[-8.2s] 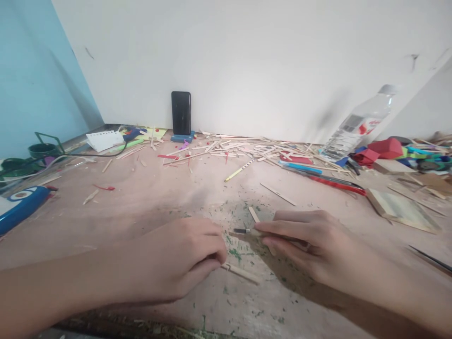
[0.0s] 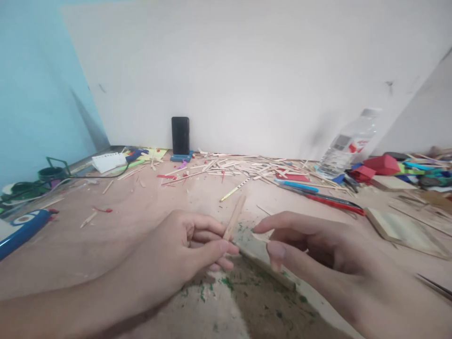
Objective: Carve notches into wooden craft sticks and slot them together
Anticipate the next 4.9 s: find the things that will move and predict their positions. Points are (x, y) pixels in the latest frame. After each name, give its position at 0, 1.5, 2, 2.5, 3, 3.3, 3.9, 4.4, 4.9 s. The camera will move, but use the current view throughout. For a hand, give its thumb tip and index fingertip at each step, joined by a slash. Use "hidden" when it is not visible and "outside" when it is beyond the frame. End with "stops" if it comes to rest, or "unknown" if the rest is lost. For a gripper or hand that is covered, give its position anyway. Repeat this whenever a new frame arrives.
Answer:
notched wooden craft stick: (234, 220) hidden (235, 211) (242, 222) (249, 234) (237, 219) hidden hidden outside
notched wooden craft stick: (263, 238) (241, 247) (239, 231) (234, 234) (229, 229) (232, 228) (227, 221) (234, 225) hidden
right hand: (263, 239)/(258, 242) (240, 258)/(264, 298) (237, 262)/(260, 298) (235, 261)/(266, 304) (231, 255)/(247, 291) (230, 260)/(248, 296) (230, 252)/(249, 290) (262, 221)/(248, 256) (258, 207)/(284, 228)

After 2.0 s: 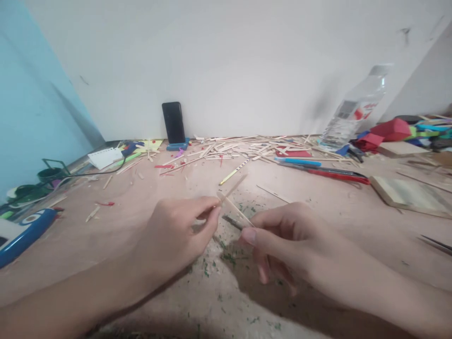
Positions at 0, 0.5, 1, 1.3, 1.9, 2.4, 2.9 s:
notched wooden craft stick: (231, 190) (238, 200) (246, 211) (234, 197) hidden hidden (278, 322)
notched wooden craft stick: (237, 209) (231, 213) (227, 209) (228, 207) (222, 201) (229, 204) hidden
left hand: (217, 214)/(221, 218) (219, 230)/(217, 243) (223, 237)/(221, 254) (218, 221)/(214, 236) (220, 229)/(221, 241) (225, 231)/(231, 241) (249, 296)/(244, 324)
right hand: (235, 238)/(259, 269) (233, 238)/(265, 273) (229, 233)/(247, 263) (227, 237)/(248, 268) (227, 230)/(249, 263) (257, 197)/(248, 232) (255, 184)/(283, 203)

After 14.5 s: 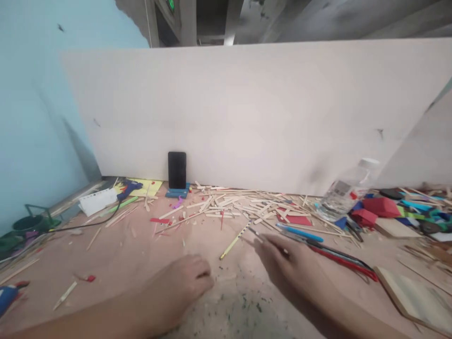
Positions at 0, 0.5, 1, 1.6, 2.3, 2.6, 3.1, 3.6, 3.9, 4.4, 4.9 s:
craft knife: (266, 240) (244, 225) (239, 237) stops
yellow striped pencil: (234, 242) (232, 229) stops
left hand: (202, 290)/(205, 295) (218, 236)/(219, 242) (210, 234)/(216, 243) stops
right hand: (262, 239)/(267, 259) (238, 222)/(234, 218) (238, 235)/(234, 231) (236, 238)/(232, 239) (236, 239)/(231, 238) (236, 237)/(233, 236) (236, 240)/(232, 236) (236, 240)/(230, 236) stops

